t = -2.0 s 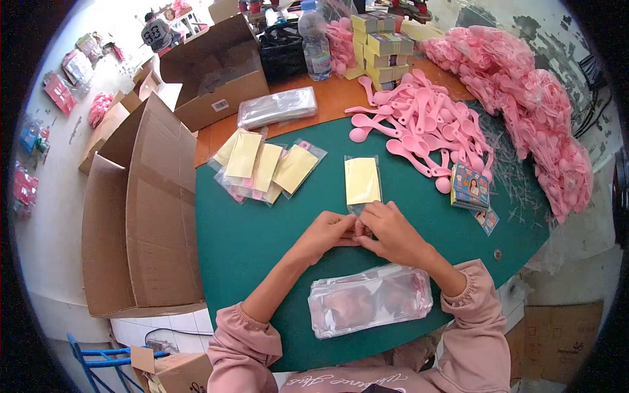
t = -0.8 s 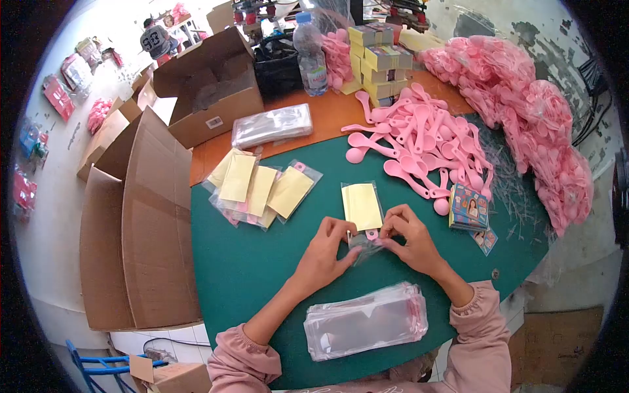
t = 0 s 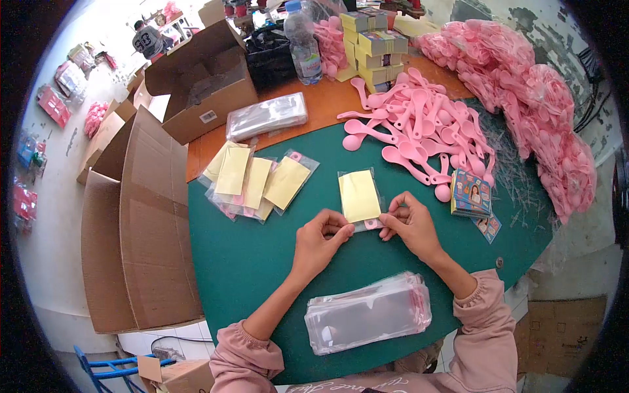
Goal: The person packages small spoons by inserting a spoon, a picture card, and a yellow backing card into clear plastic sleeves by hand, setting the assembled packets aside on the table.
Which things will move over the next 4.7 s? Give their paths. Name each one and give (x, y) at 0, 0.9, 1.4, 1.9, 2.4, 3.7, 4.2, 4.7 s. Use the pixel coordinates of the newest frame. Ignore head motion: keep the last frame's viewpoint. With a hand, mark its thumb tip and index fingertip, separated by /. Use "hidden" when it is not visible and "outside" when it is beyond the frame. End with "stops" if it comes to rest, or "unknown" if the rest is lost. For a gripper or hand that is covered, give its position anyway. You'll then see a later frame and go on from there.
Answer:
clear packet with yellow card and pink spoon: (360, 198) (298, 179) stops
pink plastic spoon: (405, 163) (407, 169) (402, 175) (412, 195) (393, 214) (341, 253) (341, 257) (342, 264)
clear plastic sleeve: hidden hidden (374, 316) (375, 260) (348, 255) (359, 232) (360, 237) (365, 249)
picture card with yellow back: (472, 193) (472, 193) (472, 193) (472, 193) (472, 193) hidden (480, 185) (396, 234)
left hand: (349, 225)/(343, 224) (394, 299)/(384, 277) (391, 296)/(389, 287) (376, 256)/(367, 247) (363, 227)/(360, 215) (353, 199)/(368, 211) (360, 205)/(373, 215) (370, 222)/(372, 225)
right hand: (383, 215)/(388, 212) (419, 190)/(424, 178) (420, 185)/(422, 176) (433, 175)/(436, 169) (410, 193)/(418, 184) (451, 187)/(447, 183) (494, 179)/(504, 169) (411, 220)/(415, 209)

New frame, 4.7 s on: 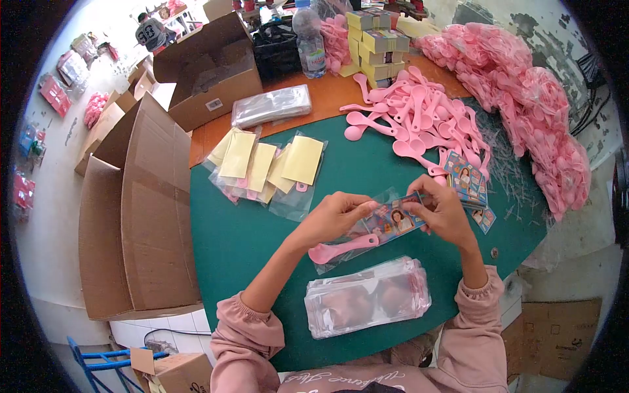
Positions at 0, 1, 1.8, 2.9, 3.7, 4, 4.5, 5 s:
pink plastic spoon: (343, 248) (353, 259) hidden hidden hidden hidden hidden hidden
clear plastic sleeve: (366, 232) (364, 248) (364, 175) (365, 177) (363, 184) (364, 180) (373, 186) (368, 181)
picture card with yellow back: (395, 219) (376, 241) (364, 159) (364, 163) (364, 169) (365, 166) (372, 175) (367, 175)
left hand: (371, 204)/(372, 210) (376, 227)/(370, 190) (341, 206)/(332, 185) (350, 212)/(345, 190) (348, 210)/(353, 200) (351, 206)/(359, 205) (358, 215)/(356, 208) (352, 211)/(347, 207)
right hand: (410, 203)/(414, 193) (386, 232)/(394, 222) (374, 216)/(371, 192) (362, 227)/(367, 218) (470, 163)/(471, 162) (408, 200)/(405, 178) (393, 209)/(395, 202) (385, 201)/(390, 200)

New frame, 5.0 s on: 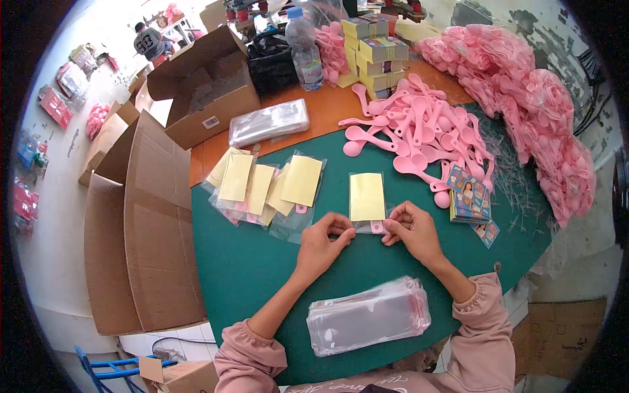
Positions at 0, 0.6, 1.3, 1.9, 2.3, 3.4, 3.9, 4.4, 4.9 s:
clear plastic sleeve: (368, 202) (366, 203) (317, 176) (288, 170) stops
picture card with yellow back: (367, 196) (366, 197) (313, 170) (289, 165) stops
pink plastic spoon: (418, 172) (418, 172) (418, 172) (406, 174) (413, 189) (415, 211) (391, 233) (364, 254) (364, 259)
clear plastic sleeve: hidden hidden hidden hidden (377, 300) (364, 259) (372, 253) (376, 240) (382, 245)
clear plastic sleeve: hidden hidden hidden hidden (374, 319) (375, 300) stops
left hand: (352, 232)/(347, 228) (353, 235)/(351, 210) (317, 209)/(310, 182) (386, 291)/(387, 270) (383, 291)/(381, 281) (372, 235)/(370, 231) (381, 230)/(385, 222) (384, 212)/(399, 221) (390, 220)/(400, 229)
right hand: (385, 222)/(390, 220) (384, 220)/(385, 208) (429, 186)/(431, 178) (426, 183)/(429, 174) (433, 187)/(433, 176) (443, 193)/(438, 183) (410, 211)/(409, 196) (428, 223)/(408, 215) (488, 192)/(495, 190)

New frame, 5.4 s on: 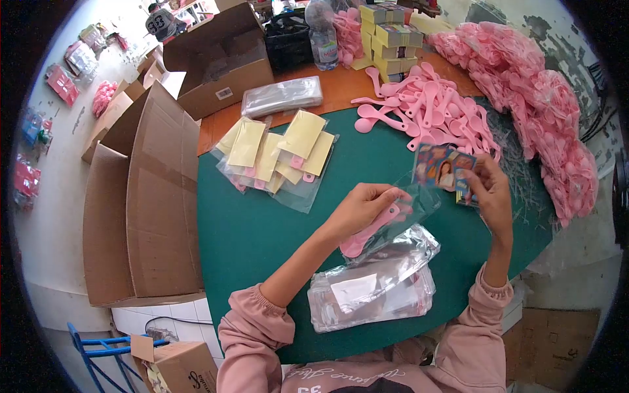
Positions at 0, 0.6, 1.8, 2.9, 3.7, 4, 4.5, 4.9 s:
pink plastic spoon: (371, 230) (367, 229) (375, 237) (400, 184) hidden hidden hidden hidden
clear plastic sleeve: (389, 218) (383, 218) (384, 231) (410, 184) (371, 180) (370, 177) (370, 178) (365, 180)
picture card with yellow back: (445, 169) (430, 196) (399, 218) (406, 178) (370, 167) (370, 168) (369, 169) (365, 170)
left hand: (399, 191)/(408, 202) (396, 188)/(402, 200) (399, 215)/(393, 215) (374, 179)/(367, 170) (358, 215)/(347, 182) (356, 214)/(356, 187) (358, 212)/(360, 190) (359, 214)/(370, 204)
right hand: (469, 170)/(468, 167) (454, 184)/(453, 179) (414, 218)/(412, 217) (411, 200)/(418, 189) (377, 213)/(378, 195) (370, 232)/(371, 221) (369, 227)/(371, 219) (387, 235)/(392, 226)

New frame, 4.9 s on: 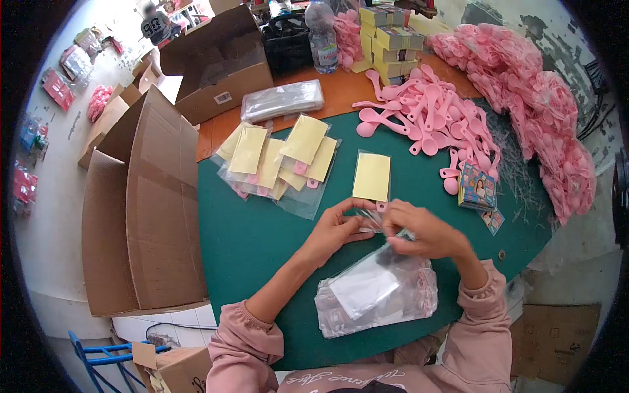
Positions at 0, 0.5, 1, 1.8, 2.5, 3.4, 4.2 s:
clear packet with yellow card and pink spoon: (319, 164) (319, 164) (319, 164) (319, 164) (319, 164) (358, 197) (352, 196)
clear plastic sleeve: (371, 187) (374, 190) (382, 183) (375, 183) (287, 147) stops
picture card with yellow back: (371, 177) (374, 182) (381, 179) (373, 179) (287, 142) stops
left hand: (365, 220)/(375, 210) (365, 216)/(381, 215) (375, 212)/(370, 208) (364, 209)/(363, 182) (293, 203)/(295, 199) (360, 245)/(354, 235) (348, 226)/(341, 223)
right hand: (394, 241)/(399, 232) (419, 215)/(417, 185) (401, 201)/(402, 200) (397, 199)/(395, 185) (386, 216)/(386, 193) (389, 226)/(387, 216) (381, 208)/(382, 209)

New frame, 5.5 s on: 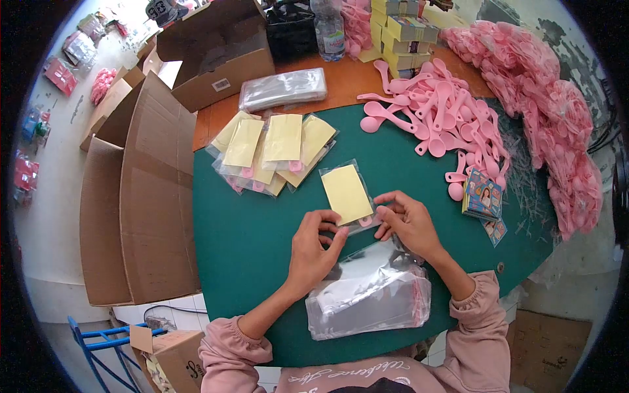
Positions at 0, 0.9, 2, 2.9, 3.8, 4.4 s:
clear packet with yellow card and pink spoon: (348, 196) (376, 238) (373, 237) (387, 218) (413, 235) (490, 241)
left hand: (345, 232)/(337, 219) (356, 239)/(355, 232) (355, 238)/(355, 236) (361, 256)/(357, 247) (386, 221)/(399, 194) (520, 234)/(518, 202)
right hand: (380, 210)/(377, 202) (414, 221)/(411, 220) (397, 247)/(396, 227) (419, 242)/(417, 234) (475, 237)/(438, 225) (466, 235)/(430, 229)

